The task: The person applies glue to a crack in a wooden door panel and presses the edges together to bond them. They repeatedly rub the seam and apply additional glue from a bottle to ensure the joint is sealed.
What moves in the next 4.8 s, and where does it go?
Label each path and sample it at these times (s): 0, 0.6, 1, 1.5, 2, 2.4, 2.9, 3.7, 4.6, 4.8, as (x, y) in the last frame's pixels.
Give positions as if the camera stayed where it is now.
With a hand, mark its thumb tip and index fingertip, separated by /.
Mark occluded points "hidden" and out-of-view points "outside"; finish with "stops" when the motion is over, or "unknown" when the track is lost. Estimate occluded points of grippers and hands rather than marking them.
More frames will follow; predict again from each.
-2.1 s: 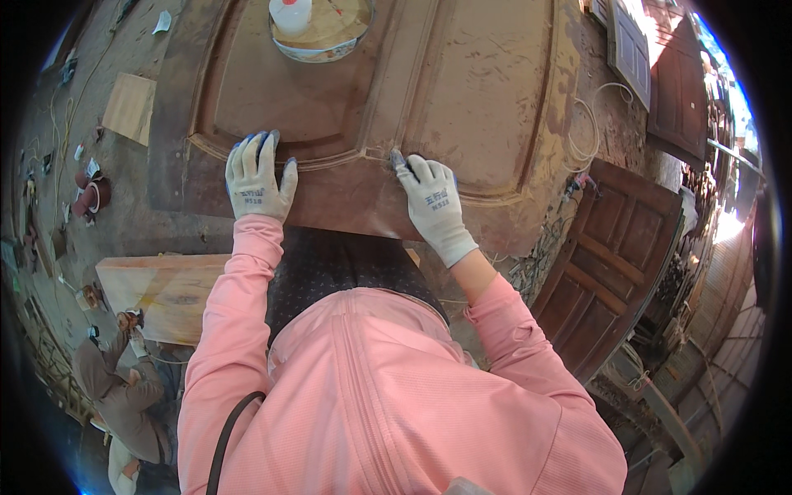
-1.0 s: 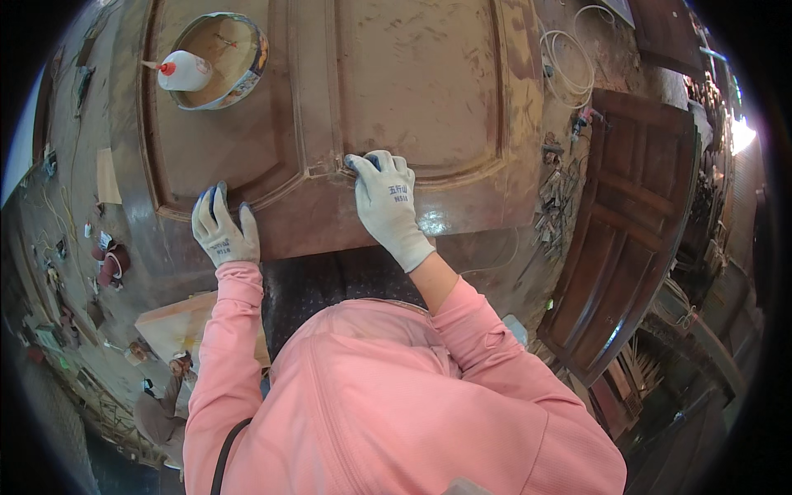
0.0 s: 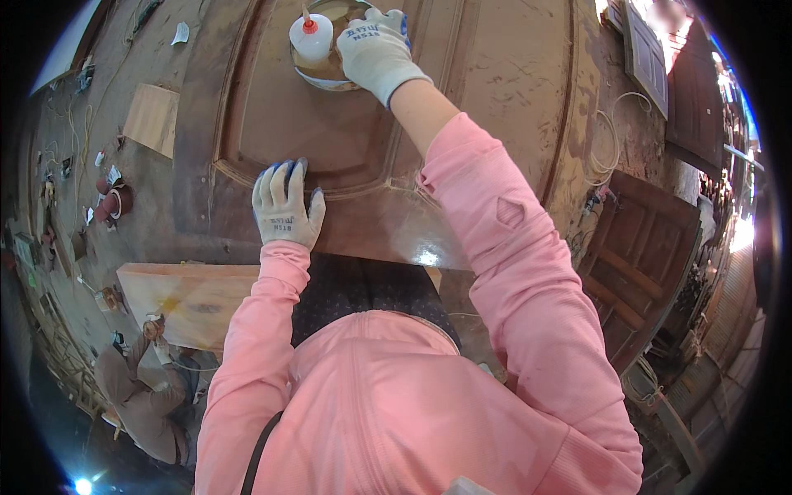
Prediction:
right hand: (344, 57)/(351, 53) (424, 191)/(430, 183) (431, 186)/(427, 174) (434, 214)/(423, 185) (437, 219)/(423, 188) (434, 209)/(422, 180) (439, 225)/(428, 196) (431, 219)/(415, 188) (413, 214)/(421, 176) (411, 218)/(419, 181)

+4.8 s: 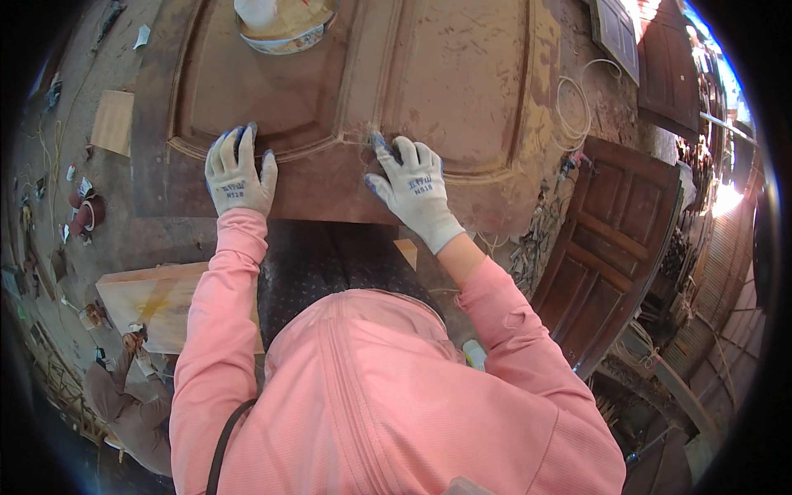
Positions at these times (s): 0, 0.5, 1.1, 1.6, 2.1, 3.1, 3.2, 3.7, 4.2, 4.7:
right hand: (372, 179)/(377, 139) (379, 172)/(379, 135) (377, 179)/(382, 145) (379, 176)/(379, 139) (395, 159)/(399, 132) (393, 156)/(386, 141) (394, 156)/(388, 139) (394, 156)/(384, 140) (350, 198)/(370, 151) (338, 185)/(345, 138)

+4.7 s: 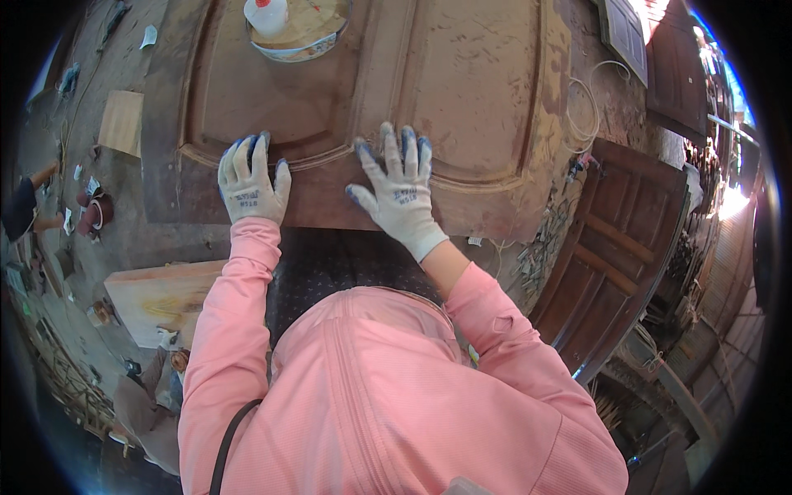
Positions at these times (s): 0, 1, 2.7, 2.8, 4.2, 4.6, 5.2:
white glue bottle with red nozzle: (266, 14) (266, 14) (287, 17) (290, 15) (396, 199) stops
left hand: (279, 163)/(264, 132) (282, 160)/(265, 132) (302, 168)/(284, 139) (301, 167)/(283, 137) (284, 157)/(268, 130) stops
right hand: (350, 192)/(358, 145) (351, 188)/(356, 140) (273, 36)/outside (276, 33)/outside (380, 212)/(404, 186) stops

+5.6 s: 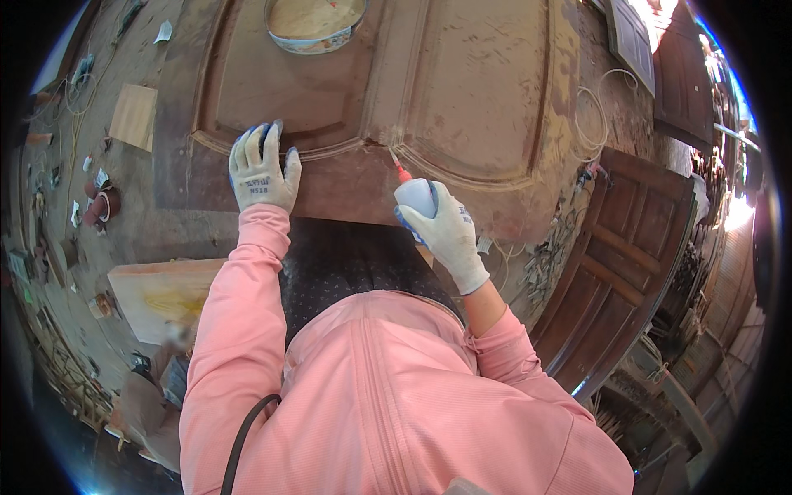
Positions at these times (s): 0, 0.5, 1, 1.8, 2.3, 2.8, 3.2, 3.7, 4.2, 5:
white glue bottle with red nozzle: (416, 200) (417, 201) (418, 202) (428, 197) (416, 23) (387, 14) stops
right hand: (398, 211)/(423, 192) (400, 210)/(425, 191) (400, 210)/(426, 190) (411, 195)/(430, 178) (388, 33)/(425, 14) (388, 61)/(417, 47) (312, 39)/(315, 31) (316, 28)/(325, 22) (406, 151)/(412, 146) (400, 155)/(406, 148)

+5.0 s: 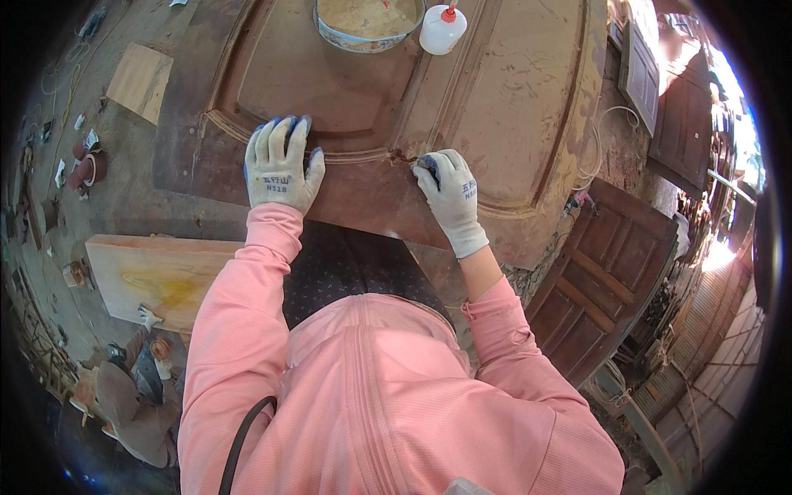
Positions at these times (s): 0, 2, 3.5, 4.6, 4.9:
right hand: (418, 169)/(424, 163) (414, 196)/(421, 193) (437, 184)/(441, 176) (405, 194)/(410, 165) (395, 198)/(407, 176)

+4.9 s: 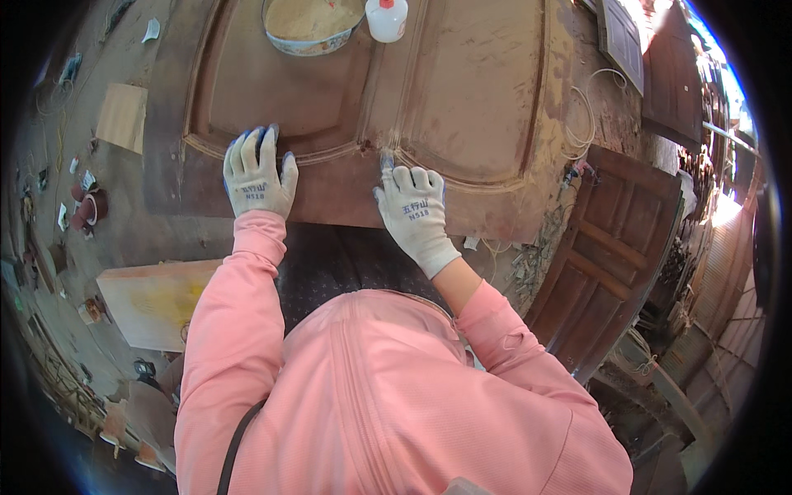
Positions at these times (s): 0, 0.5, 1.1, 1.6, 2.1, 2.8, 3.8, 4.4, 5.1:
right hand: (377, 189)/(386, 166) (366, 192)/(383, 152) (392, 195)/(408, 164) (391, 184)/(401, 153) (393, 186)/(396, 154) (388, 194)/(397, 156) (356, 195)/(366, 149) (342, 231)/(339, 182) (355, 200)/(355, 157)

